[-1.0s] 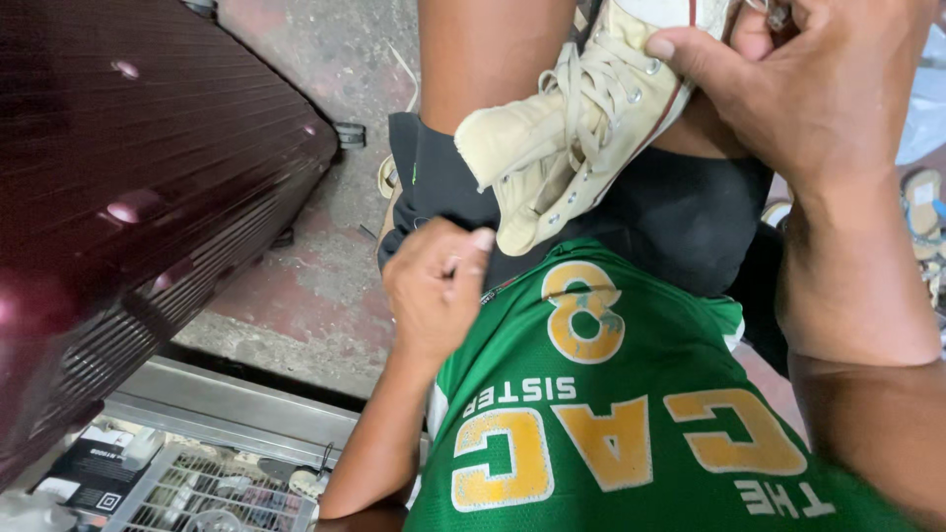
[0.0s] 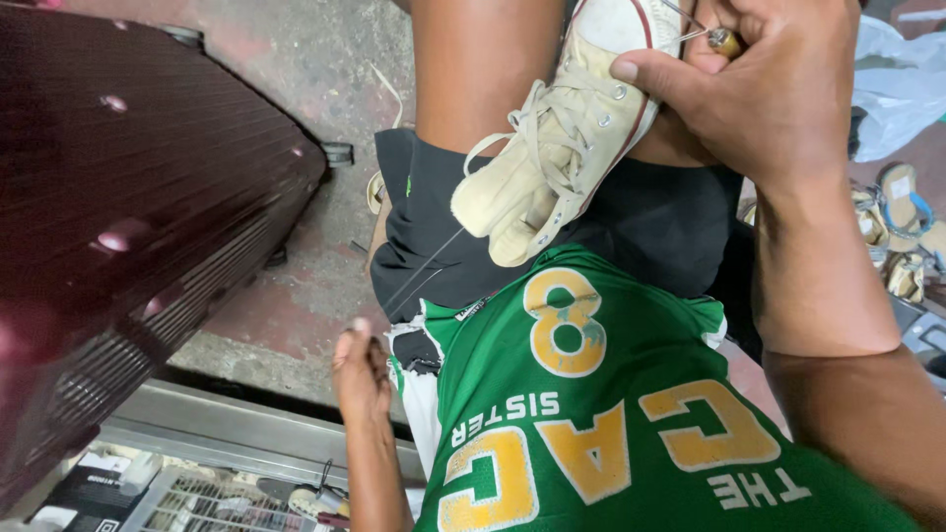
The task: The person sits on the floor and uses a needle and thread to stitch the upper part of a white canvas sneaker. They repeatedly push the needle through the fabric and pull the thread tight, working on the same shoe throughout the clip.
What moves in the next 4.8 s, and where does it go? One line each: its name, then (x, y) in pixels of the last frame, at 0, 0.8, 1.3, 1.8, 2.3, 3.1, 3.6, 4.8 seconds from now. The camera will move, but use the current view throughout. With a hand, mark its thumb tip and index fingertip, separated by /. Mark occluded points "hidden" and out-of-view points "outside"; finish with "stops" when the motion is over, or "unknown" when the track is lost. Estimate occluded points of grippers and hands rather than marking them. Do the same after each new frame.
white canvas sneaker: (573, 126) (571, 138) (580, 125) (581, 131) (562, 140) (562, 144) (558, 142) (571, 140)
stitching awl with wooden handle: (723, 41) (706, 42) (705, 48) (706, 49) (691, 51) (698, 49) (688, 43) (694, 49)
white sewing thread: (423, 272) (432, 230) (443, 179) hidden hidden (424, 192) (443, 157) (480, 257)
left hand: (362, 318)/(366, 339) (490, 148)/(479, 129) (531, 193)/(532, 174) (516, 183)/(535, 152) (515, 187)/(515, 155) (432, 217)/(430, 213) (419, 172)/(419, 165) (467, 281)/(453, 261)
right hand: (651, 77)/(718, 65) (644, 87)/(695, 72) (646, 97)/(690, 56) (647, 93)/(697, 64) (644, 99)/(691, 77) (648, 93)/(698, 98) (643, 89)/(690, 93) (635, 91)/(676, 30)

